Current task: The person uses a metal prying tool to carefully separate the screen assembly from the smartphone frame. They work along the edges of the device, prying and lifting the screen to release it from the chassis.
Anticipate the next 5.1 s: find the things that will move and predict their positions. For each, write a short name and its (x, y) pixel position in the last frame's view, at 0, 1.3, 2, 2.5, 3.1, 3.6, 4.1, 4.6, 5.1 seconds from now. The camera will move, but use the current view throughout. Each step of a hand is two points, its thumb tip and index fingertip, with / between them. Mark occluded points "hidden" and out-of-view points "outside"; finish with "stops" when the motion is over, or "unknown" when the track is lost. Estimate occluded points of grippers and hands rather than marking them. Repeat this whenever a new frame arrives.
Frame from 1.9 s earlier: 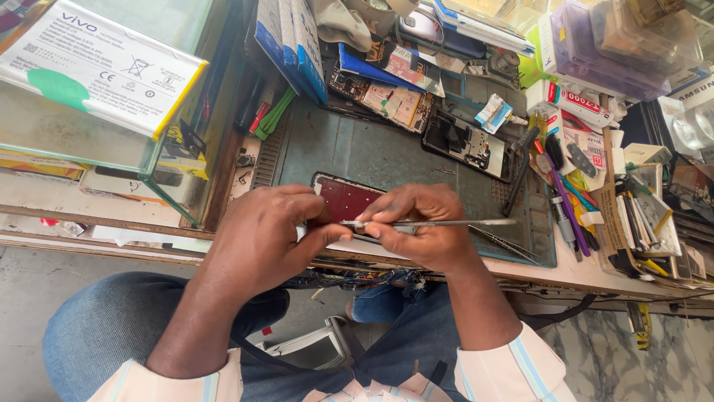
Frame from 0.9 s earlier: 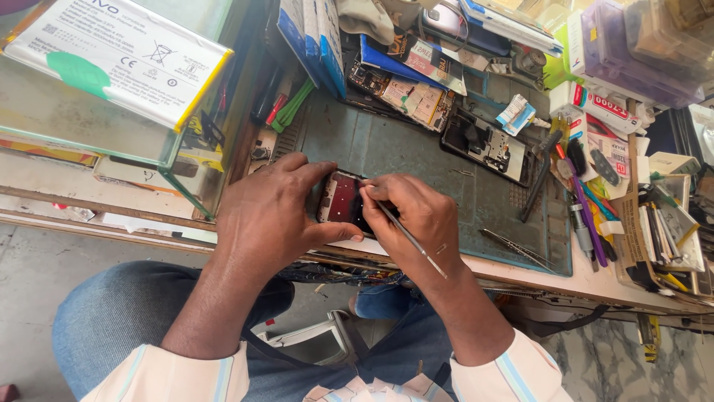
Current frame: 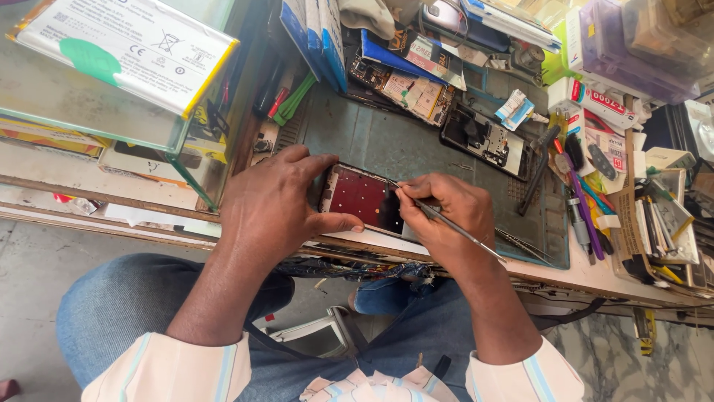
metal prying tool: (448, 222) (429, 202) (456, 182) (445, 175) (390, 194) (404, 184) (403, 199) (426, 195) (453, 193)
right hand: (397, 193)/(408, 192) (377, 185)/(391, 181) (395, 178)/(402, 177) (388, 173)/(398, 173) (366, 188)/(369, 175) (383, 182)/(394, 176) (384, 192)/(378, 176) (408, 188)/(416, 184) (433, 186)/(438, 182)

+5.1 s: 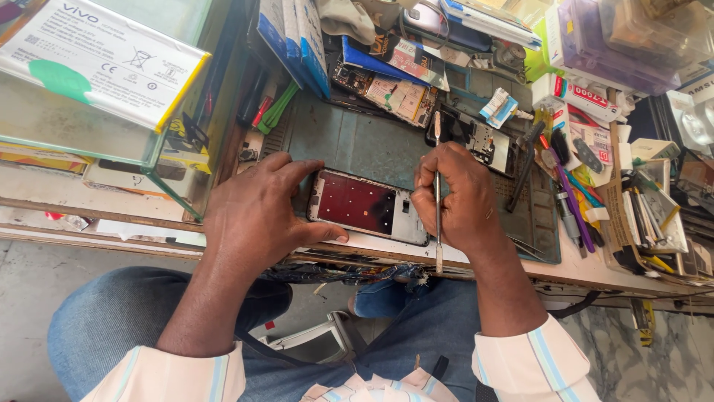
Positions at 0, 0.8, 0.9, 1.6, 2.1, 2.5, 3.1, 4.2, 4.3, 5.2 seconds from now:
smartphone frame with dark panel: (368, 208) (372, 206) (372, 206) (360, 193) (387, 209) (361, 202) (322, 206) (328, 223) stops
metal prying tool: (437, 193) (446, 226) (463, 213) (498, 238) (491, 241) (494, 248) (440, 217) (454, 234) (457, 233) (437, 228)
left hand: (344, 252)/(311, 166) (346, 249)/(314, 163) (344, 249)/(315, 162) (349, 230)/(306, 153) (374, 251)/(368, 213) (370, 249)/(322, 182) (346, 240)/(270, 193) (367, 239)/(317, 186) stops
right hand: (418, 187)/(422, 183) (438, 203)/(435, 197) (449, 199)/(447, 195) (473, 209)/(458, 192) (462, 211)/(450, 197) (462, 211)/(455, 193) (396, 200)/(393, 189) (404, 216)/(407, 210) (404, 217)/(407, 210) (389, 209)/(393, 200)

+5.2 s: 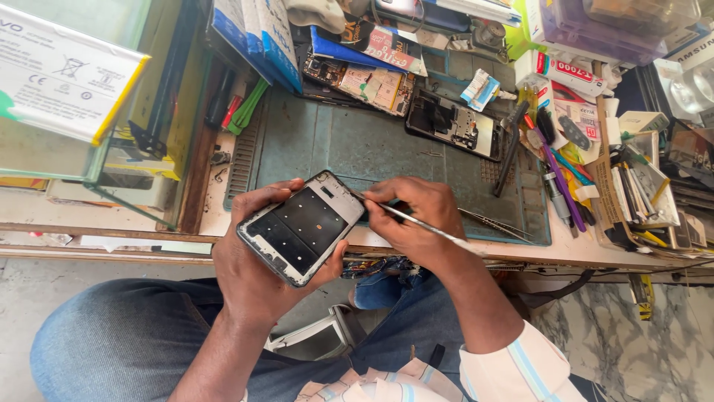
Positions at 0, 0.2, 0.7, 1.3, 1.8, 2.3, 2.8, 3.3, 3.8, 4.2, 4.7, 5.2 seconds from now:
smartphone frame with dark panel: (301, 228) (304, 227) (301, 227) (301, 228) (300, 227) (299, 225) (299, 225) (294, 224) (296, 225) (293, 223) (283, 221) (283, 221)
metal prying tool: (421, 223) (428, 228) (451, 215) (437, 222) (422, 210) (418, 184) (420, 170) (395, 149) (401, 174) (398, 184) (384, 189) (393, 189)
left hand: (344, 241)/(286, 192) (346, 241)/(289, 193) (343, 242)/(284, 193) (346, 242)/(285, 192) (344, 240)/(285, 191) (344, 241)/(285, 191) (343, 240)/(285, 191) (341, 238)/(280, 188) (340, 240)/(281, 189) (335, 239)/(279, 185) (329, 236)/(278, 183) (328, 238)/(271, 184)
right hand: (369, 207)/(373, 198) (373, 208)/(375, 199) (389, 206)/(392, 202) (384, 215)/(389, 207) (371, 203)/(374, 195) (362, 189)/(366, 184) (361, 184)/(365, 180) (351, 176)/(355, 171) (346, 178)/(345, 168) (345, 183)/(342, 170) (331, 190)/(330, 174) (335, 185)/(334, 173)

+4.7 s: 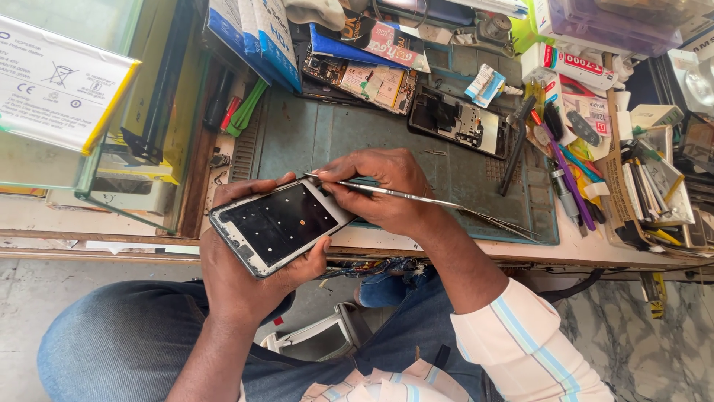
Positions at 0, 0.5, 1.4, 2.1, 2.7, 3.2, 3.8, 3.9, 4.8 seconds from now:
smartphone frame with dark panel: (281, 224) (281, 224) (277, 224) (282, 219) (281, 217) (286, 223) (377, 232) (382, 256) (344, 221)
metal prying tool: (383, 191) (393, 190) (380, 188) (392, 172) (387, 169) (434, 166) (474, 188) (473, 183) (433, 185)
left hand: (328, 239)/(276, 186) (327, 241)/(269, 187) (325, 241)/(268, 186) (318, 239)/(273, 184) (318, 237)/(270, 183) (324, 246)/(267, 180) (322, 272)/(305, 195) (302, 246)/(316, 194) (321, 255)/(286, 172)
right hand: (330, 192)/(328, 176) (334, 187)/(333, 175) (326, 189)/(326, 178) (335, 182)/(333, 173) (330, 181)/(330, 171) (367, 161)/(368, 153) (420, 169)/(439, 165) (410, 174)/(434, 167) (377, 193)/(394, 182)

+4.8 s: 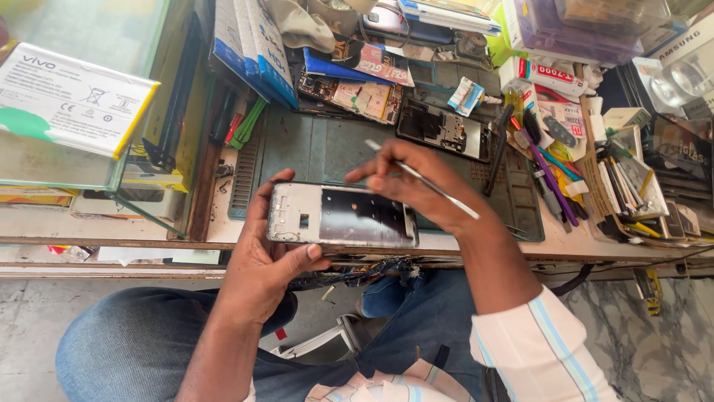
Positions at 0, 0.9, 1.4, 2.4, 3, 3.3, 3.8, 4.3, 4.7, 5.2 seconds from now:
metal prying tool: (422, 179) (444, 216) (464, 202) (467, 193) (447, 191) (457, 189) (439, 185) (446, 180) (465, 184) (429, 177)
left hand: (322, 246)/(288, 174) (314, 232)/(297, 198) (322, 233)/(287, 199) (325, 235)/(294, 202) (323, 234)/(292, 204) (325, 237)/(292, 202) stops
right hand: (371, 187)/(386, 178) (400, 225)/(401, 200) (420, 198)/(408, 182) (408, 208)/(407, 199) (395, 208)/(394, 199) (404, 207)/(403, 199) (385, 207)/(387, 199) (391, 201)/(391, 193) (408, 207)/(410, 199) (380, 205)/(383, 197)

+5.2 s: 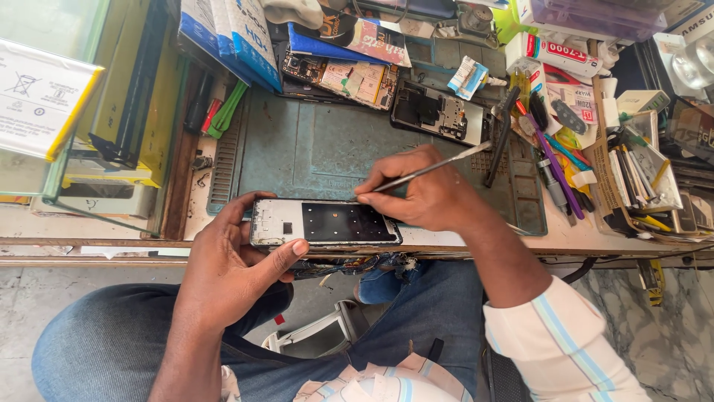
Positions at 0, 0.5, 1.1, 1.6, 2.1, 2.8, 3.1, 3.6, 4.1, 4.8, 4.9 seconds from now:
metal prying tool: (419, 172) (426, 178) (420, 168) (412, 163) (370, 152) (357, 158) (371, 161) (356, 164) (337, 167) (323, 164) (322, 160)
left hand: (302, 242)/(271, 199) (302, 244)/(271, 200) (302, 247)/(270, 197) (301, 245)/(272, 200) (300, 247)/(271, 200) (302, 247)/(267, 200) (301, 246)/(266, 198) (304, 250)/(264, 196) (303, 248)/(257, 198) stops
right hand: (367, 202)/(369, 193) (368, 205)/(367, 194) (362, 201)/(363, 193) (360, 198)/(355, 191) (323, 195)/(322, 186) (312, 198)/(307, 189) (322, 199)/(319, 189) (305, 201)/(301, 189) (293, 204)/(282, 195) (282, 203)/(272, 194) (278, 201)/(269, 191)

